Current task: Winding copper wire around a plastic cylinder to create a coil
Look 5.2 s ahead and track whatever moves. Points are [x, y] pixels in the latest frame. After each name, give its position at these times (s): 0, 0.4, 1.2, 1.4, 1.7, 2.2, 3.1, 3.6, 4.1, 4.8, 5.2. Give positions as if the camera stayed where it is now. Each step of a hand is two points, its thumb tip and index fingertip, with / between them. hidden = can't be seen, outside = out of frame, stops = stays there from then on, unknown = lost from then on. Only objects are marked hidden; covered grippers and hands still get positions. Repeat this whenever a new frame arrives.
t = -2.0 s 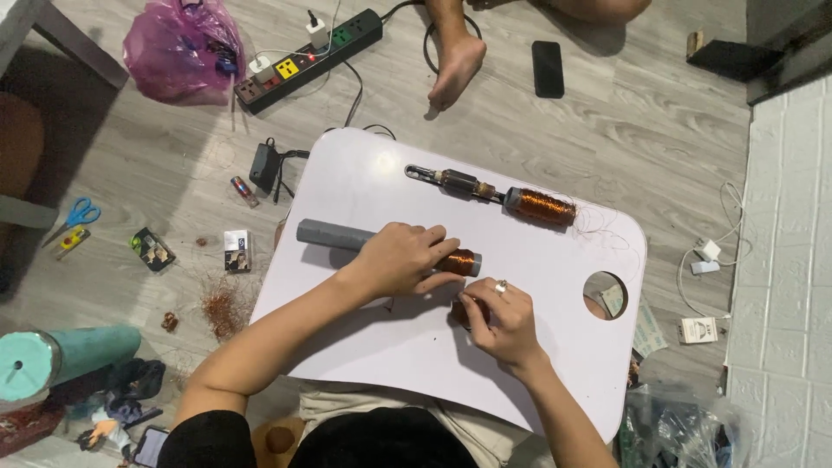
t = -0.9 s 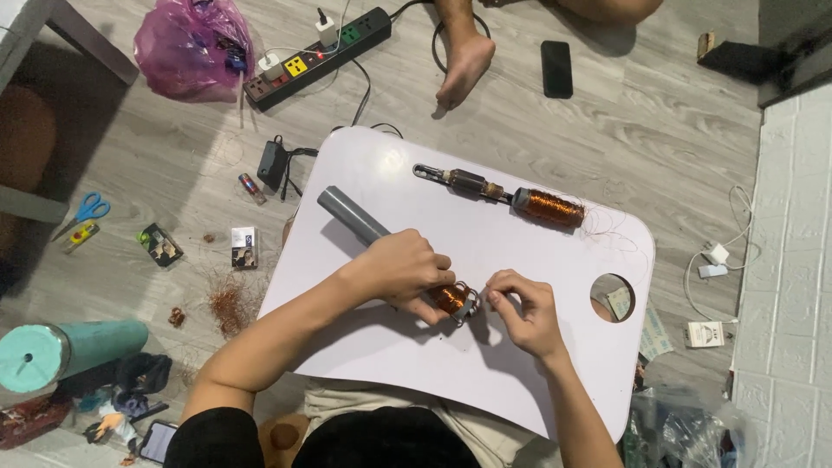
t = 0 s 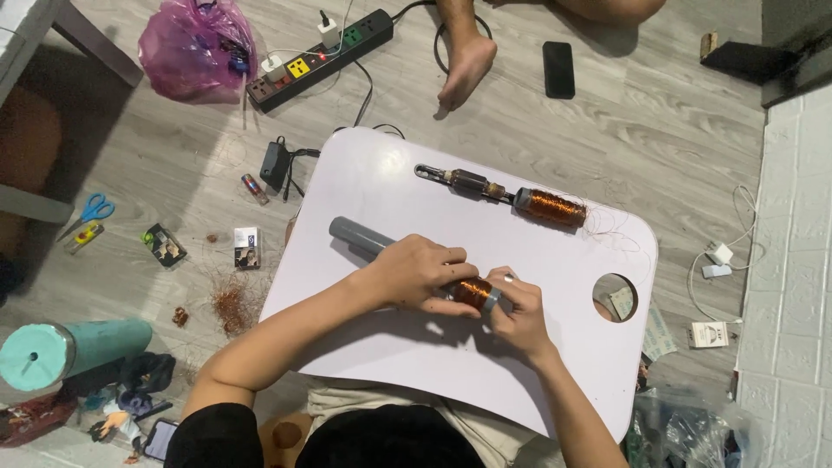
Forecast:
long gray plastic pipe with copper winding: [413, 265] [397, 252] [410, 262] [404, 261] [396, 253] [409, 257] [387, 251] [408, 257] [394, 250] [415, 267] [406, 265]
small motor part with copper wire loops: [477, 295] [491, 284] [481, 260] [489, 272] [497, 276] [478, 291] [499, 282] [511, 277] hidden hidden hidden
left hand: [472, 313]/[468, 274] [456, 297]/[453, 262] [466, 319]/[466, 281] [462, 313]/[458, 281] [460, 283]/[454, 253] [478, 283]/[471, 249] [448, 301]/[443, 267] [478, 283]/[469, 247] [453, 298]/[449, 266] [456, 303]/[471, 272] [457, 300]/[466, 278]
right hand: [477, 290]/[471, 290] [491, 282]/[484, 284] [485, 286]/[477, 285] [498, 278]/[489, 276] [490, 282]/[488, 281] [478, 289]/[476, 290] [481, 293]/[479, 292] [477, 288]/[470, 285] [489, 282]/[486, 290] [482, 288]/[481, 291] [494, 282]/[493, 288]

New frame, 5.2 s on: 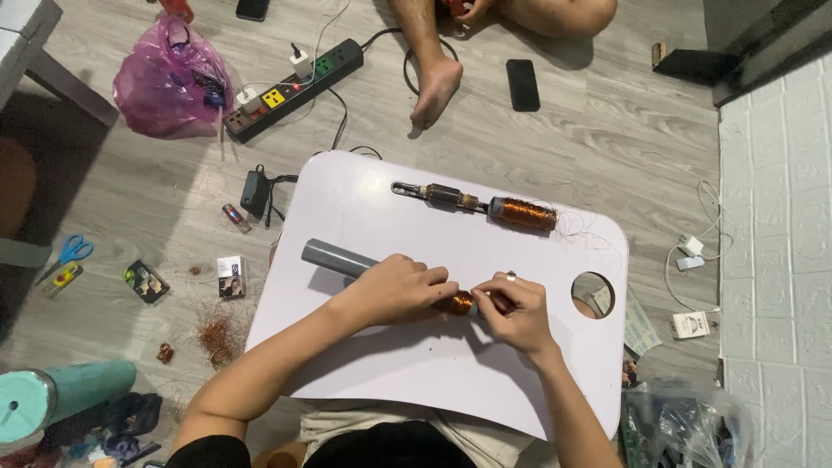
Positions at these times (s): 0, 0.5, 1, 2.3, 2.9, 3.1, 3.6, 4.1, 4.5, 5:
long gray plastic pipe with copper winding: [390, 278] [395, 271] [410, 280] [392, 275] [395, 280] [394, 289] [381, 262] [393, 285] [373, 275] [386, 270]
small motor part with copper wire loops: hidden [467, 304] [483, 268] hidden hidden hidden hidden hidden hidden hidden
left hand: [441, 309]/[449, 287] [455, 288]/[452, 257] [465, 303]/[464, 268] [458, 297]/[450, 265] [454, 313]/[453, 280] [450, 337]/[452, 304] [445, 286]/[442, 263] [450, 332]/[451, 298] [420, 326]/[432, 293] [450, 290]/[447, 260]
right hand: [475, 289]/[474, 295] [469, 295]/[460, 292] [471, 295]/[462, 290] [466, 301]/[460, 298] [467, 302]/[462, 306] [464, 296]/[461, 299] [457, 301]/[453, 300] [458, 301]/[457, 299] [455, 297]/[454, 303] [459, 305]/[454, 303]

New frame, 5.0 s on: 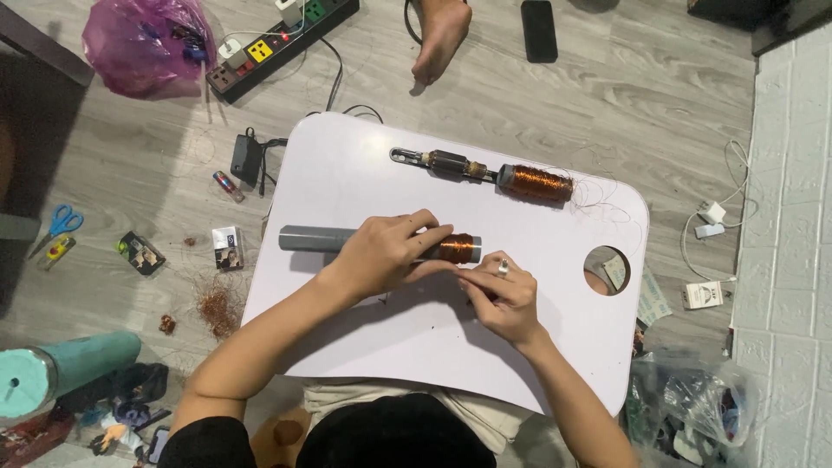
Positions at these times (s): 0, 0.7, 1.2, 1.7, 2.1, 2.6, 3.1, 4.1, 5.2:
long gray plastic pipe with copper winding: [380, 243] [373, 246] [382, 243] [396, 262] [374, 245] [389, 247] [391, 259] [388, 257] [380, 241]
small motor part with copper wire loops: hidden hidden [459, 293] [465, 279] [469, 269] hidden hidden [461, 309] [456, 284]
left hand: [450, 264]/[447, 230] [439, 284]/[436, 259] [455, 265]/[447, 230] [459, 311]/[458, 274] [445, 275]/[440, 247] [460, 266]/[451, 232] [452, 313]/[447, 274] [457, 294]/[450, 259] [454, 259]/[442, 227]

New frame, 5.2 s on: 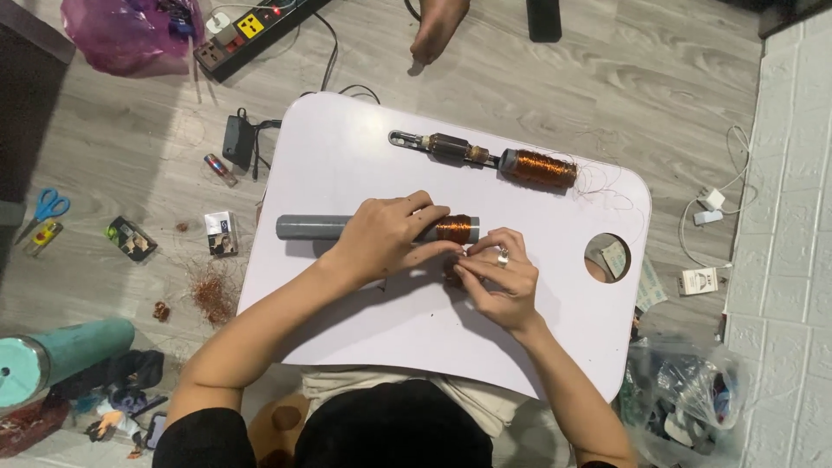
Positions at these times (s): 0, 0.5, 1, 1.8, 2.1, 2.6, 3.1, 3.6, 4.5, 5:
long gray plastic pipe with copper winding: [378, 227] [377, 243] [372, 226] [373, 232] [372, 226] [376, 230] [385, 236] [395, 253] [402, 254] [400, 248]
small motor part with copper wire loops: [455, 272] [469, 290] [456, 271] [479, 268] [487, 267] [484, 270] [463, 279] [464, 296] hidden hidden
left hand: [454, 246]/[442, 213] [446, 290]/[437, 256] [454, 252]/[440, 221] [439, 283]/[434, 255] [445, 257]/[436, 234] [453, 243]/[447, 212] [463, 251]/[450, 213] [464, 289]/[461, 243] [455, 304]/[461, 259] [460, 305]/[461, 256]
right hand: [456, 264]/[455, 264] [468, 260]/[466, 262] [460, 264]/[458, 266] [462, 268]/[462, 270] [467, 257]/[467, 257] [466, 254]/[462, 253] [469, 260]/[454, 268] [463, 273]/[448, 285] [459, 312]/[461, 302] [456, 281]/[456, 278]

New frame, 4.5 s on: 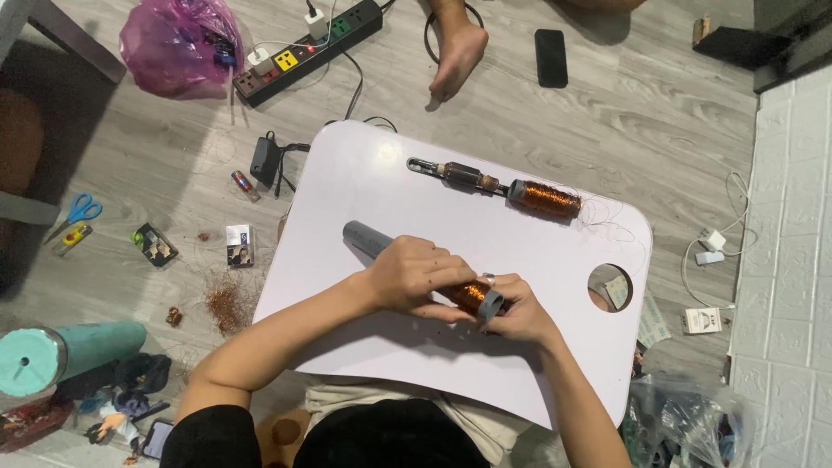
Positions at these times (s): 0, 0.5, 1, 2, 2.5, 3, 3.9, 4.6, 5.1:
long gray plastic pipe with copper winding: [421, 269] [421, 263] [402, 262] [397, 251] [414, 276] [412, 274] [407, 253] [418, 270] [415, 262]
small motor part with copper wire loops: hidden hidden [525, 302] [494, 300] [505, 309] [495, 279] [494, 302] [490, 311] [494, 321]
left hand: [469, 317]/[475, 277] [474, 317]/[476, 273] [461, 304]/[469, 280] [457, 256]/[454, 228] [471, 309]/[470, 272] [461, 328]/[472, 287] [472, 270]/[466, 234] [474, 303]/[470, 262] [465, 295]/[461, 253]
right hand: [470, 328]/[472, 320] [468, 299]/[468, 297] [495, 282]/[496, 283] [460, 302]/[475, 285] [502, 281]/[492, 270] [479, 281]/[477, 258] [466, 299]/[510, 284] [452, 312]/[467, 295] [498, 305]/[488, 310]

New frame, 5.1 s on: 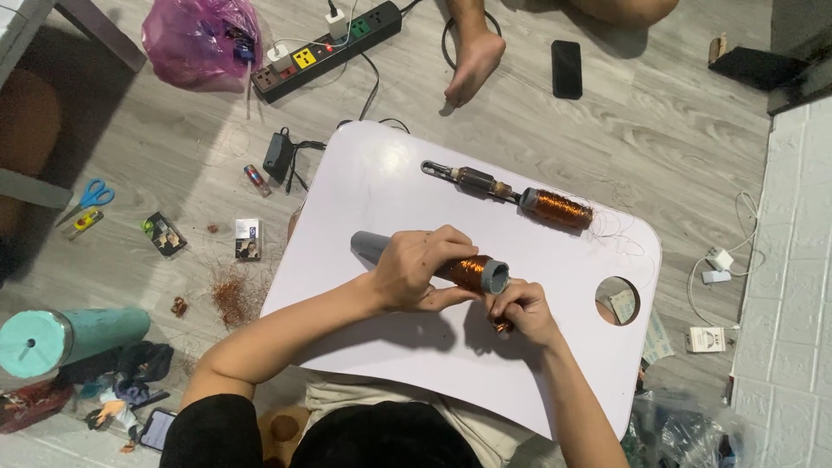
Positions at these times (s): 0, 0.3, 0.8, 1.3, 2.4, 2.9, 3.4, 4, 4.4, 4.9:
long gray plastic pipe with copper winding: [428, 260] [436, 280] [406, 263] [421, 245] [417, 253] [415, 250] [431, 280] [407, 265] [402, 248] [424, 273]
small motor part with copper wire loops: [502, 324] [506, 322] [513, 318] [498, 303] hidden [504, 299] [499, 302] [493, 306] [490, 308] [490, 317]
left hand: [476, 295]/[474, 253] [486, 341]/[494, 298] [476, 290]/[473, 276] [483, 255]/[483, 217] [486, 271]/[484, 235] [481, 263]/[481, 227] [485, 332]/[498, 298] [450, 295]/[473, 289] [458, 261]/[463, 255] [477, 304]/[482, 283]
right hand: [506, 308]/[496, 313] [484, 289]/[479, 296] [488, 295]/[485, 299] [485, 297]/[499, 280] [495, 271]/[493, 265] [503, 284]/[484, 282] [478, 303]/[469, 302] [486, 292]/[492, 297] [486, 292]/[485, 292] [482, 287]/[481, 287]

